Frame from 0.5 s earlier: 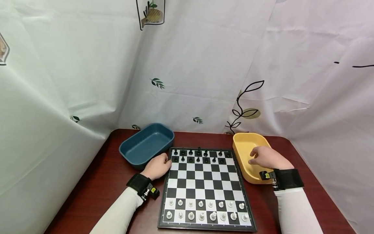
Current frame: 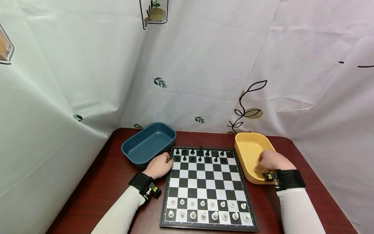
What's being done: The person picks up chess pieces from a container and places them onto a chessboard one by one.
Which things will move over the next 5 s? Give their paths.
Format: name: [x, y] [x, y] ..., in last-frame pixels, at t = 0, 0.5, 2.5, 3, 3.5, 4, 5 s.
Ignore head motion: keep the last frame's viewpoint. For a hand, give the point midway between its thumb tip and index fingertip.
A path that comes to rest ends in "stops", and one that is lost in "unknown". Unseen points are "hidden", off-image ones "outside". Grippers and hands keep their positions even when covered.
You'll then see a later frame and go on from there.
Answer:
black chess bishop: hidden hidden hidden [258, 166] [256, 159] [255, 153] [235, 143]
right hand: [262, 170] [268, 177] unknown

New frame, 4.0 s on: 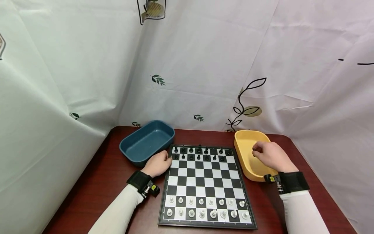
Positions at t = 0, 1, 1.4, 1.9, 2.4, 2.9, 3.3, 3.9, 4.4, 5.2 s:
black chess bishop: [254, 151] [234, 141] [222, 143] [215, 149] stops
right hand: [256, 154] [234, 143] [223, 145] [215, 150] [214, 151] [214, 151] [214, 151] [225, 142] [244, 143] [259, 156]

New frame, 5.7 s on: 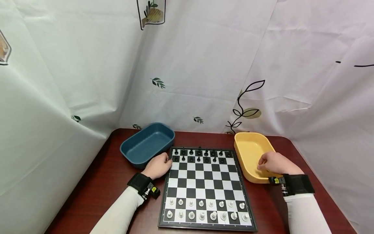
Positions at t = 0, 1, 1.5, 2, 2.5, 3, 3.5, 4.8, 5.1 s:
right hand: [262, 169] [262, 177] [268, 177] unknown

